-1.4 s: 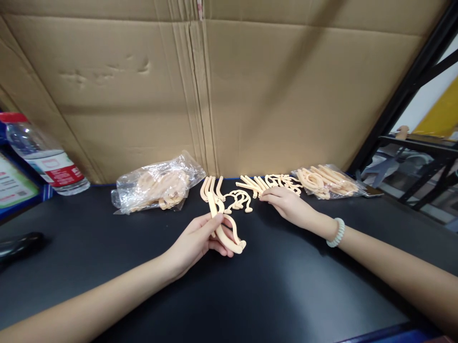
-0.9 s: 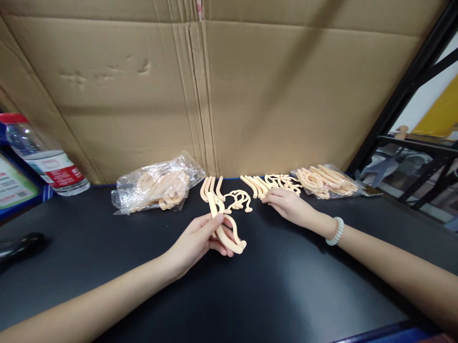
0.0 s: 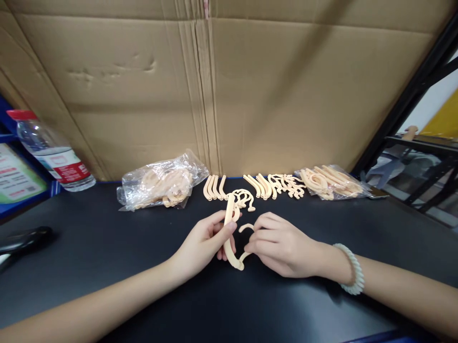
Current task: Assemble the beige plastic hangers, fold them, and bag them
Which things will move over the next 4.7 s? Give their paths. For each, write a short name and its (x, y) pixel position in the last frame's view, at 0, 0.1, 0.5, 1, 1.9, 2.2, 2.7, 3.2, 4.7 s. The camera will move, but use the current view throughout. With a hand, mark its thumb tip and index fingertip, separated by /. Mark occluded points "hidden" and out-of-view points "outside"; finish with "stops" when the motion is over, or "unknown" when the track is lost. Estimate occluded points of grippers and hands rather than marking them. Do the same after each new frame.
beige hanger body bar: (228, 233) (227, 235) (227, 235) (217, 228) (218, 237) (217, 242) (210, 238) (218, 235) (220, 247)
beige hanger hook: (254, 238) (255, 244) (246, 270) (231, 260) (222, 263) (225, 271) (220, 263) (254, 260) (260, 261)
small curved beige hanger clip: (237, 212) (238, 215) (245, 228) (262, 229) (257, 241) (267, 222) (280, 187) hidden hidden
left hand: (241, 222)/(240, 226) (242, 223)/(241, 225) (239, 225)/(237, 236) (233, 222)/(227, 230) (230, 233)/(222, 244) (233, 231)/(223, 244) (226, 218)/(224, 232) (222, 208)/(217, 217) (239, 263)/(235, 274)
right hand: (257, 249)/(246, 255) (261, 243)/(248, 248) (256, 235)/(242, 223) (255, 219)/(250, 215) (260, 243)/(256, 253) (271, 224)/(255, 226) (290, 202)/(265, 192) (246, 265)/(239, 249) (258, 255)/(255, 270)

